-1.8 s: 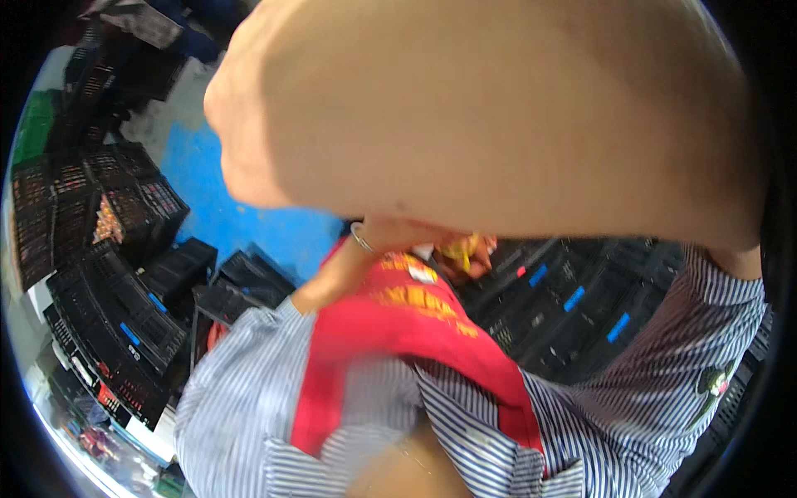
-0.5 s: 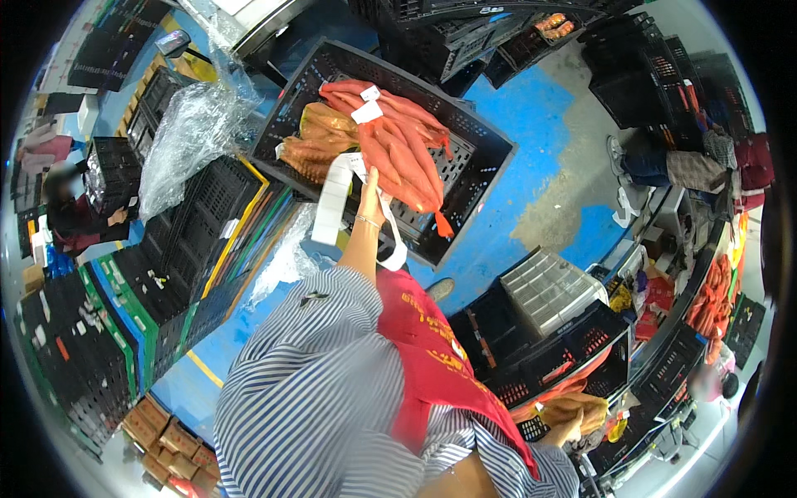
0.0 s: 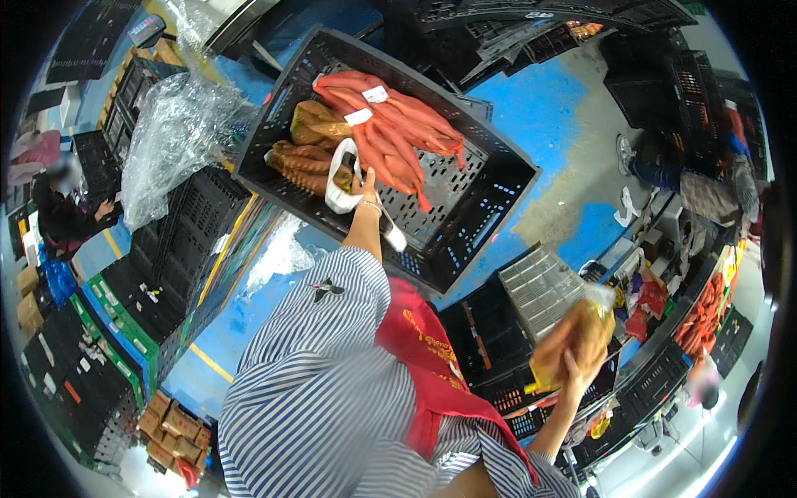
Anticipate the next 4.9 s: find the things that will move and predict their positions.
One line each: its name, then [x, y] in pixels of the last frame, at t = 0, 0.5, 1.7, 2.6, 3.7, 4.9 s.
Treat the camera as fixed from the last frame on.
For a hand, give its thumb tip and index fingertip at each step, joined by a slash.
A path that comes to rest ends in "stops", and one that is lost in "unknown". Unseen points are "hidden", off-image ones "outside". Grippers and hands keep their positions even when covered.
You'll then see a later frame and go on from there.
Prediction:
long white label strip: [340, 178] [171, 216] [535, 386] [566, 382] [565, 362] [567, 363]
yellow mesh bag of sweet potatoes: [573, 342] [376, 198] [505, 410] hidden hidden hidden
red mesh bag of sweet potatoes: hidden hidden [517, 428] [537, 442] [545, 382] [560, 397]
left hand: [372, 164]/[365, 160] [190, 232]/[191, 202] [578, 367]/[572, 362] [599, 371]/[591, 365] [576, 363]/[571, 362] [576, 362]/[582, 354]
right hand: [566, 351]/[601, 336] [381, 212]/[389, 165] [508, 404]/[512, 402] [536, 445]/[533, 442] [560, 381]/[559, 376] [574, 378]/[579, 379]

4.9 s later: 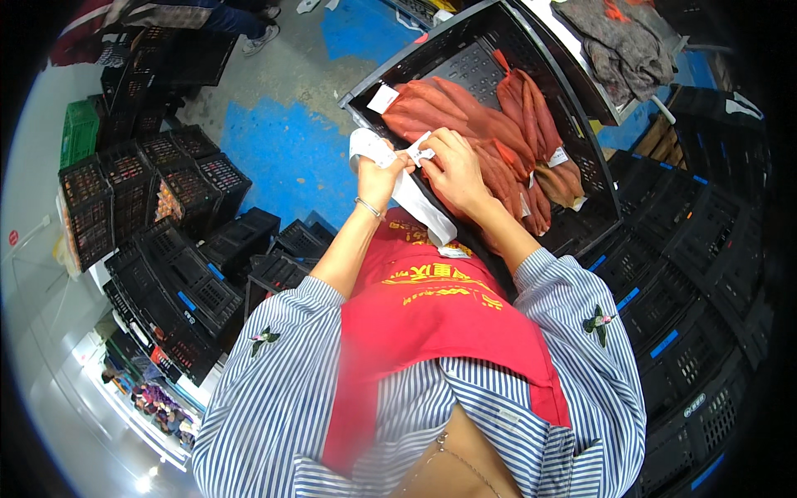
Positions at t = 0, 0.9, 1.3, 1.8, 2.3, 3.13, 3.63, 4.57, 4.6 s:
long white label strip: [401, 184] [395, 161] [392, 131] [396, 135] [401, 139] [397, 141] [396, 140] [353, 135] [348, 136]
small white sticker label: [421, 149] [425, 148] [430, 144] hidden hidden hidden hidden [405, 141] [400, 139]
left hand: [406, 157]/[394, 146] [416, 136]/[412, 130] [432, 151]/[423, 148] [429, 151]/[421, 140] [425, 152]/[423, 137] [421, 151]/[417, 134] [422, 152]/[417, 136] [384, 139]/[375, 141] [382, 140]/[372, 138]
right hand: [427, 160]/[427, 151] [444, 148]/[444, 134] [442, 146]/[442, 131] [438, 149]/[440, 133] [443, 148]/[443, 136] [433, 150]/[433, 145] stops

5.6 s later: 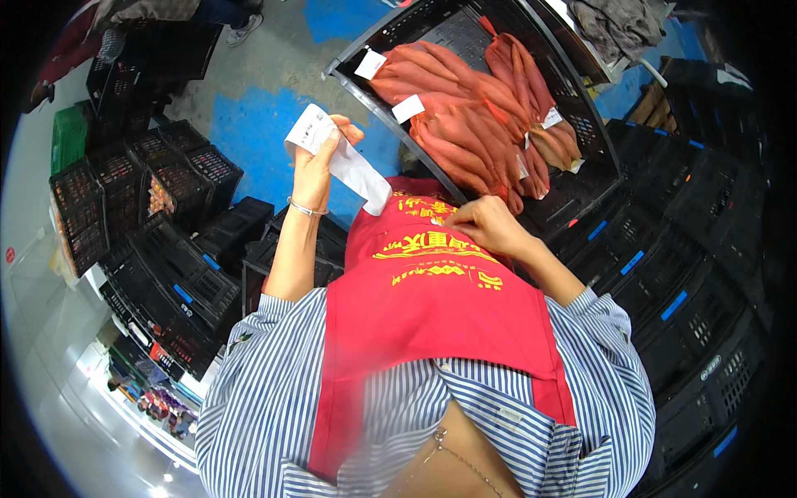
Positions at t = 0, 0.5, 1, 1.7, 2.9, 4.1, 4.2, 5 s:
long white label strip: [342, 156] [320, 113] [378, 121] [373, 121] [380, 122] [380, 111] stops
red mesh bag of sweet potatoes: [423, 75] [429, 79] [428, 71] [427, 74] [448, 81] [458, 82] stops
small white sticker label: [370, 65] [375, 66] [395, 74] [405, 76] [390, 88] stops
left hand: [339, 130]/[349, 122] [334, 96]/[338, 94] [383, 86]/[385, 86] [371, 82]/[373, 84] [392, 92]/[382, 71] stops
right hand: [453, 229]/[452, 222] [387, 67]/[390, 55] [410, 75]/[405, 69] [420, 82]/[414, 72] [400, 83]/[396, 71] stops

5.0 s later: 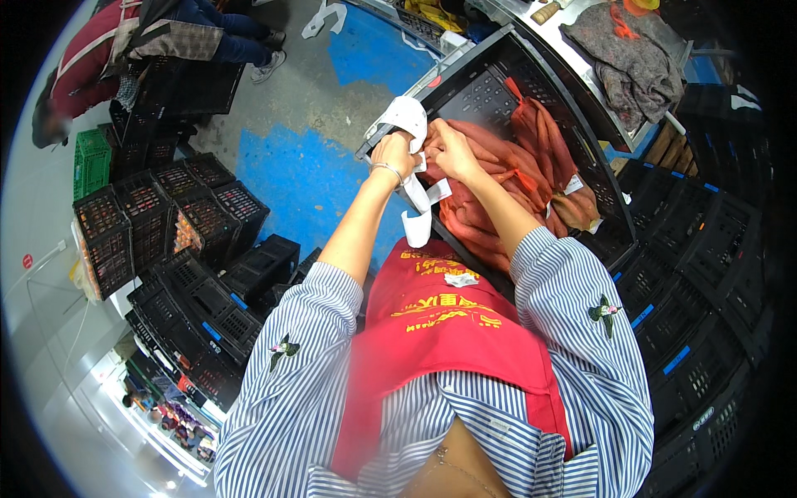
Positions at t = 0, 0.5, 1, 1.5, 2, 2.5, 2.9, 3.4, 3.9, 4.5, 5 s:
long white label strip: [412, 181] [414, 182] [406, 190] [338, 190] [384, 255] [394, 233] [396, 256] [392, 251] [380, 237] [378, 236] [383, 229]
red mesh bag of sweet potatoes: [483, 149] [482, 149] [480, 149] [451, 147] stops
small white sticker label: [420, 162] [419, 161] [415, 154] [404, 204] [469, 283] hidden hidden hidden hidden hidden hidden
white printed sticker label: hidden hidden hidden hidden hidden hidden hidden [397, 240] [453, 174] [448, 184] hidden
left hand: [418, 160]/[414, 142] [419, 157]/[410, 145] [409, 150]/[406, 143] [392, 207]/[385, 200] [391, 218]/[399, 208] [390, 211]/[398, 196] [389, 229]/[388, 219] [385, 223]/[383, 215] [358, 207]/[354, 200] [358, 205]/[356, 198] [360, 199]/[364, 189]
right hand: [431, 150]/[428, 135] [429, 149]/[431, 136] [426, 149]/[429, 139] [426, 176]/[420, 159] [467, 278]/[464, 276] [437, 236]/[445, 219] [406, 246]/[406, 230] [402, 242]/[403, 238] [461, 161]/[464, 160] [451, 180]/[454, 166] [393, 188]/[395, 166]

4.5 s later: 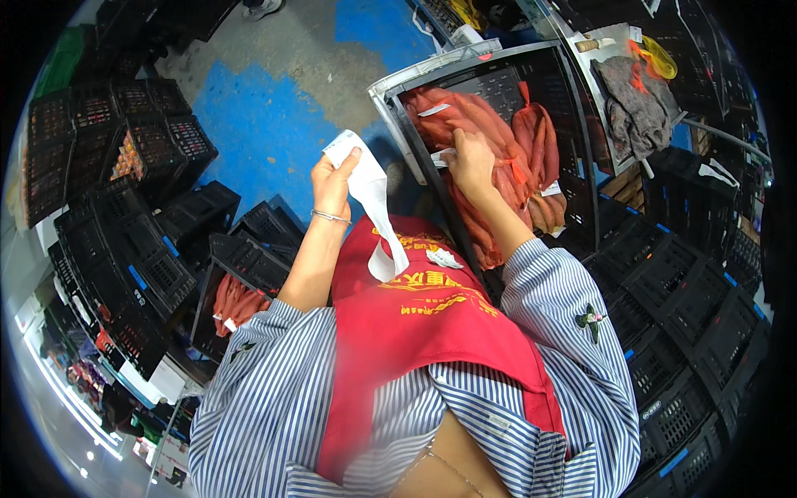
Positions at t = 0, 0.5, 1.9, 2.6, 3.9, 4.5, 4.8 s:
long white label strip: [369, 189] [387, 180] [397, 176] [389, 180] [385, 202] [413, 238] [402, 299]
red mesh bag of sweet potatoes: [479, 209] [479, 209] [479, 209] [479, 209] [489, 210] [501, 276] [425, 300]
white printed sticker label: [442, 158] hidden [444, 154] [444, 154] [457, 158] [442, 219] [347, 227]
white printed sticker label: hidden hidden [441, 102] [434, 118] [436, 109] [436, 109] [448, 100]
left hand: [357, 151]/[354, 144] [374, 142]/[377, 133] [398, 140]/[397, 131] [384, 143]/[383, 136] [415, 202]/[411, 194] [460, 264]/[453, 217] [419, 282]/[417, 247]
right hand: [448, 154]/[456, 141] [410, 141]/[419, 120] [452, 99]/[449, 98] [444, 110]/[443, 101] [481, 205]/[501, 178] [509, 235]/[527, 212] [464, 121]/[473, 74]

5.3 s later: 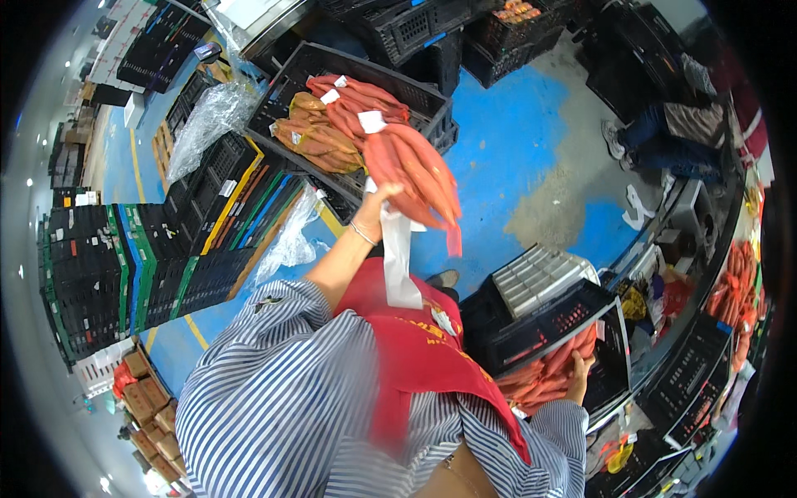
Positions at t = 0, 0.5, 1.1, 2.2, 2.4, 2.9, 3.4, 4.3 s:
long white label strip: [396, 243] [405, 153] [359, 158] [444, 139] [539, 250] [538, 354] [561, 347] [549, 307]
red mesh bag of sweet potatoes: [412, 174] [397, 104] [375, 92] hidden hidden hidden hidden hidden
red mesh bag of sweet potatoes: [567, 357] [579, 373] [427, 134] hidden hidden hidden hidden hidden
red mesh bag of sweet potatoes: hidden hidden hidden [505, 384] [505, 384] [499, 349] [526, 387] [530, 402]
white printed sticker label: [371, 121] [366, 96] hidden hidden hidden hidden hidden hidden
white printed sticker label: [609, 341] [613, 349] [425, 122] hidden hidden hidden hidden hidden
left hand: [400, 184]/[410, 181] [403, 118]/[403, 127] [329, 143]/[332, 141] [434, 191]/[459, 191] [524, 291]/[543, 268] [547, 363]/[550, 351] [566, 358]/[567, 354] [540, 344]/[542, 343]
right hand: [572, 350]/[596, 345] [584, 374]/[613, 378] [432, 156]/[450, 126] [453, 306]/[451, 310] [471, 399]/[473, 395] [476, 370]/[468, 365] [501, 397]/[492, 394] [528, 374]/[523, 380]

